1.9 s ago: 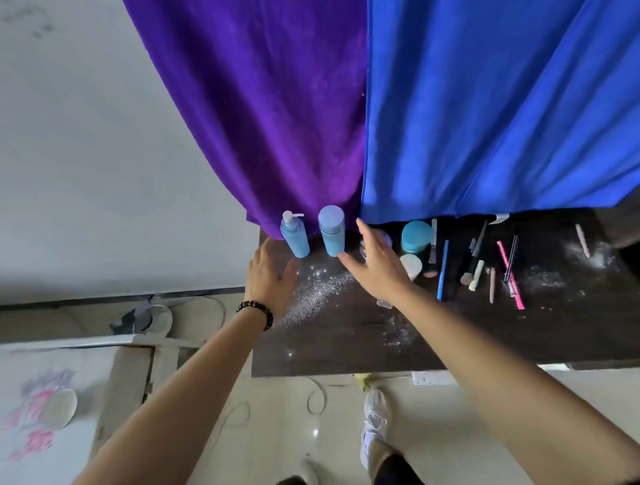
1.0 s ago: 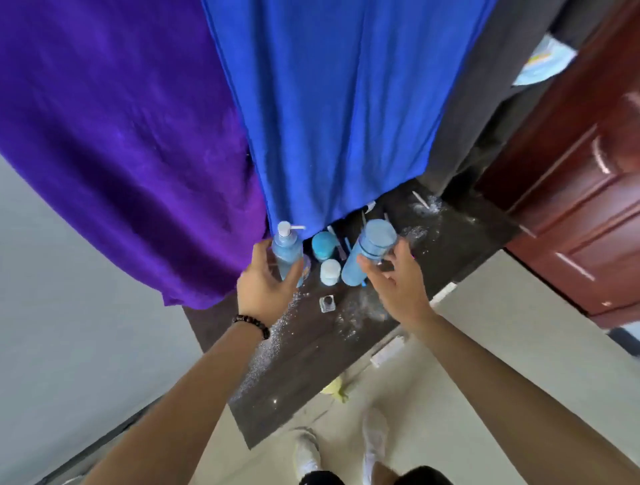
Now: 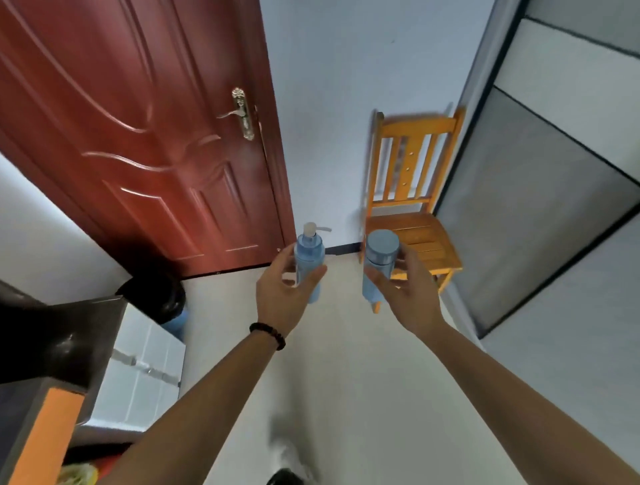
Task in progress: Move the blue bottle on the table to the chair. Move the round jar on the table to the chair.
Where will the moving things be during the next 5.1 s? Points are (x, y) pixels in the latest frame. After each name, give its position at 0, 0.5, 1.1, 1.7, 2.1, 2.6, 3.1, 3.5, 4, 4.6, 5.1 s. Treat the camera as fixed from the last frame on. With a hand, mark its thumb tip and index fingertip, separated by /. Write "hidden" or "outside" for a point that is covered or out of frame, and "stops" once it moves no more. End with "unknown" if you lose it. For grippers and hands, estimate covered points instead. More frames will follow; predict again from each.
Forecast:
blue pump bottle: (310, 262) (379, 147) (390, 181) (381, 210) stops
blue bottle with round cap: (379, 264) (431, 162) (425, 182) (398, 208) stops
left hand: (322, 266)/(304, 246) (387, 149)/(375, 140) (396, 180)/(385, 180) (387, 211)/(378, 208) (387, 205)/(377, 199) (342, 116)/(328, 105) (114, 255)/(19, 251) unknown
right hand: (370, 267)/(387, 241) (423, 162)/(437, 153) (419, 182)/(428, 178) (394, 212)/(399, 206) (399, 205)/(405, 195) (369, 110)/(368, 94) (160, 165)/(134, 122) outside outside outside outside

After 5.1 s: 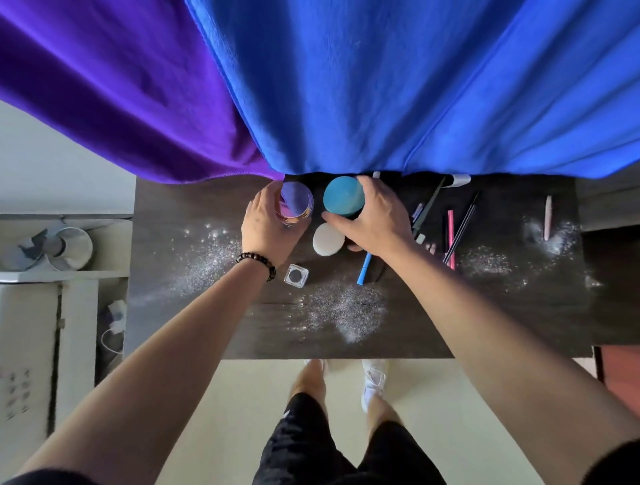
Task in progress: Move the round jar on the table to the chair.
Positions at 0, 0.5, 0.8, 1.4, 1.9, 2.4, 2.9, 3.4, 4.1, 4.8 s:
round jar with rose-gold lid: (294, 201) (327, 190) outside hidden hidden outside outside outside outside outside
round jar with teal lid: (344, 197) (486, 200) outside hidden hidden outside outside outside outside outside
left hand: (309, 214)/(281, 183) (360, 221)/(312, 149) outside unknown
right hand: (324, 216)/(354, 184) (439, 228)/(502, 168) outside unknown

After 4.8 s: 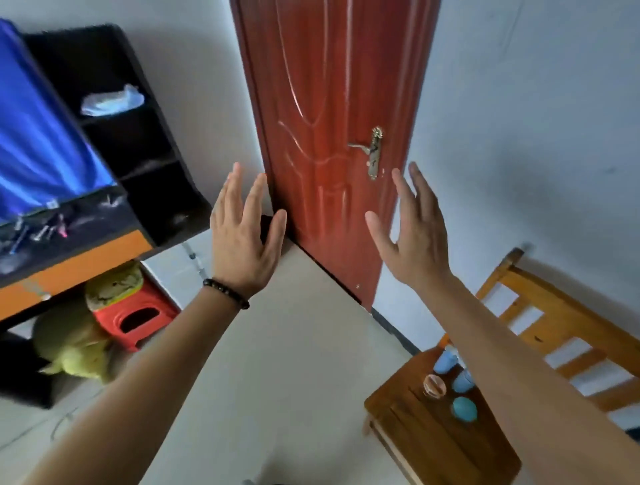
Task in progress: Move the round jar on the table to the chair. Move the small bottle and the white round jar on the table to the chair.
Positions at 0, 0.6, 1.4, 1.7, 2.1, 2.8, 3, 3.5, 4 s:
small square clear bottle: hidden hidden outside outside outside outside outside (81, 166) (176, 280)
white round jar: hidden outside outside outside outside outside (26, 161) (107, 198) (192, 361)
left hand: (279, 211)/(259, 178) outside outside outside outside outside outside (86, 174)/(91, 161) (174, 298)/(186, 278)
right hand: (373, 210)/(398, 170) outside outside outside outside outside (15, 168)/(30, 154) (99, 200)/(114, 189) (179, 350)/(207, 358)

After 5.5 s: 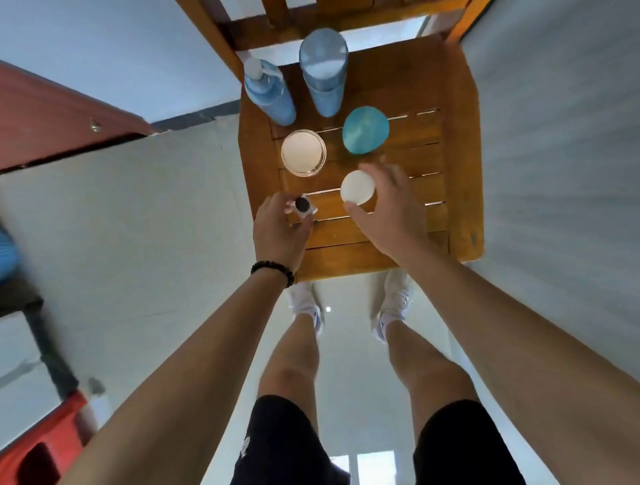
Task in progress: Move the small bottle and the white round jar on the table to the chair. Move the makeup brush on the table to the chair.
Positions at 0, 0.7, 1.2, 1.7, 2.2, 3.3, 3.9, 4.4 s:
small square clear bottle: (303, 207) (306, 194) stops

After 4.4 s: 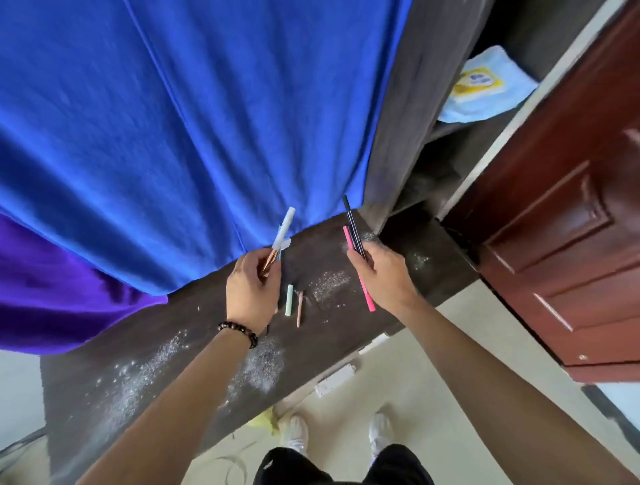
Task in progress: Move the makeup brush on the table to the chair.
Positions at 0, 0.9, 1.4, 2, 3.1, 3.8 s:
white makeup brush and blue pencil: (277, 245) outside outside outside outside outside
pink and black makeup pencils: (358, 255) outside outside outside outside outside
left hand: (274, 264)/(273, 257) outside outside outside outside outside
right hand: (351, 252)/(362, 266) outside outside outside outside outside

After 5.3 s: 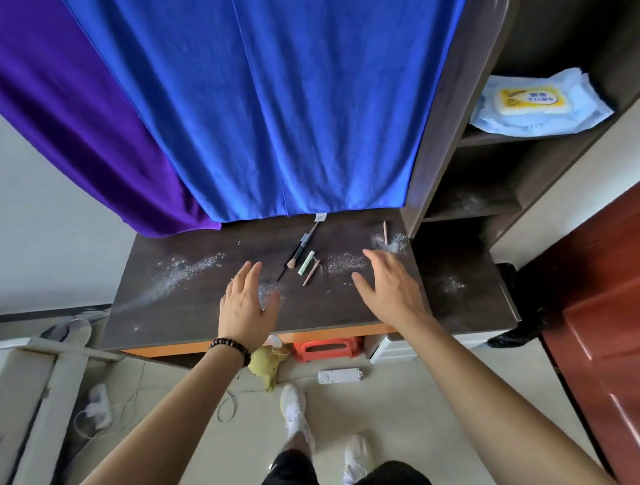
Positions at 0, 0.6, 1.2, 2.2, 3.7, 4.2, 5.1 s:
green makeup brush and dark pencil: (299, 249) (299, 249) (279, 245) (312, 234) hidden outside outside
pale green tube and copper pencil: (309, 267) (309, 267) (303, 263) (351, 248) hidden outside outside
left hand: (275, 292)/(257, 265) (295, 252)/(286, 241) (265, 255)/(265, 251) (295, 235)/(301, 230) unknown
right hand: (357, 273)/(367, 251) (330, 255)/(340, 245) (301, 266)/(309, 266) (345, 253)/(350, 256) unknown

